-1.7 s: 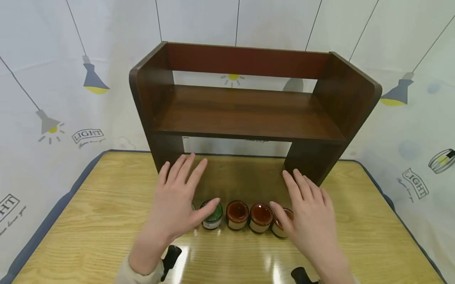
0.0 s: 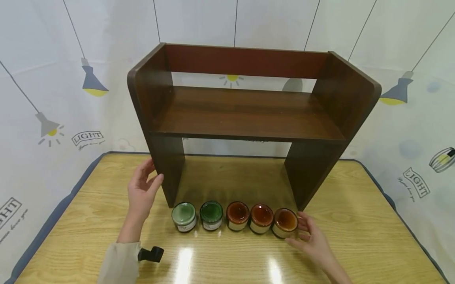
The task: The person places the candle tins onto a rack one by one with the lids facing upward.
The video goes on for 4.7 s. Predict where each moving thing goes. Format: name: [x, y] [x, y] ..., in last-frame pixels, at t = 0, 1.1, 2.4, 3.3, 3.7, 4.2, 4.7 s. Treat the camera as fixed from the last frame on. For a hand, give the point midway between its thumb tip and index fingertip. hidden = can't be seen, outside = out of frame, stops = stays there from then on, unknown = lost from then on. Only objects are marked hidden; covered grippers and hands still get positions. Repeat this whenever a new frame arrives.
amber candle jar with black lid: [284, 223] [285, 223] [304, 216] [306, 201] [301, 190] [294, 180] [288, 170]
right hand: [289, 221] [281, 221] [299, 215] [300, 200] [296, 191] [294, 182] [294, 175]

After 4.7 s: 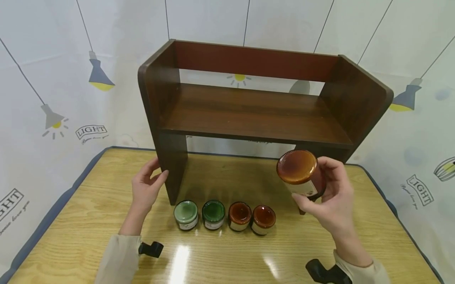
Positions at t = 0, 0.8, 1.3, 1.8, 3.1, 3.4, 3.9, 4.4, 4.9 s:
amber candle jar with black lid: [300, 174] [280, 154] [259, 131] [230, 112] [190, 102] [189, 99] stops
right hand: [301, 178] [280, 152] [263, 132] [236, 109] [191, 94] [189, 93] [188, 93] [194, 91] [207, 101]

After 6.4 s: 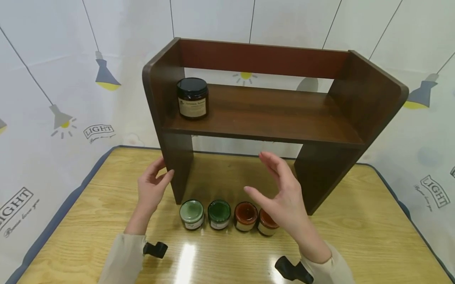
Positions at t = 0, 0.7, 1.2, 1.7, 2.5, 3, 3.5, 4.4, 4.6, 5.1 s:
amber candle jar with black lid: [267, 223] [267, 223] [267, 223] [269, 220] [270, 219] [279, 213] [285, 205] [292, 189] [292, 185] [291, 172]
right hand: [254, 171] [266, 193] [270, 207] [268, 215] [266, 217] [274, 210] [280, 203] [285, 188] [284, 185] [290, 174]

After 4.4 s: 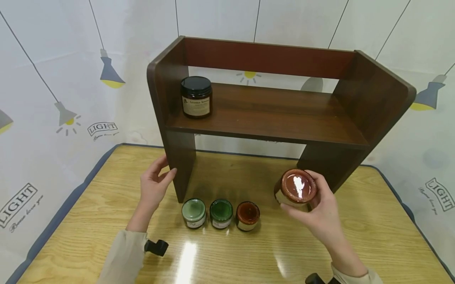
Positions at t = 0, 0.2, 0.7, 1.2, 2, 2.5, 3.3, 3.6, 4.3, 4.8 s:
amber candle jar with black lid: [296, 189] [296, 185] [297, 173] [294, 164] [280, 148] [270, 141] [255, 111] [248, 106] [237, 101] [232, 100]
right hand: [288, 188] [287, 185] [293, 175] [294, 164] [284, 140] [269, 130] [253, 101] [244, 96] [234, 93] [230, 91]

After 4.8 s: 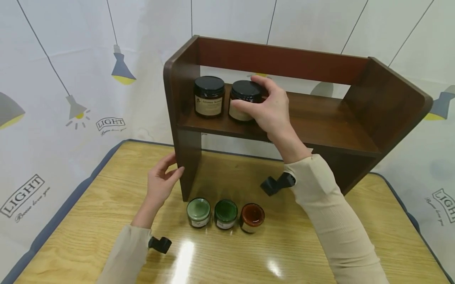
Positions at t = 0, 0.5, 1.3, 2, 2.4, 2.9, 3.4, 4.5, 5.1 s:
right hand: [242, 92] [241, 90] [261, 91] [269, 117] [276, 132] [278, 156] [276, 174] [266, 199] [262, 205]

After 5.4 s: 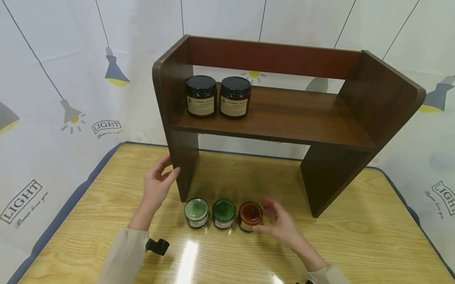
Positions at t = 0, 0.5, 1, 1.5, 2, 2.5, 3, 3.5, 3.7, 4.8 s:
amber candle jar with black lid: [250, 216] [250, 216] [250, 216] [251, 216] [254, 214] [263, 207] [269, 205] [276, 202] [281, 200] [307, 178]
right hand: [257, 209] [253, 210] [248, 212] [247, 213] [251, 211] [257, 204] [262, 201] [269, 200] [273, 198] [296, 177]

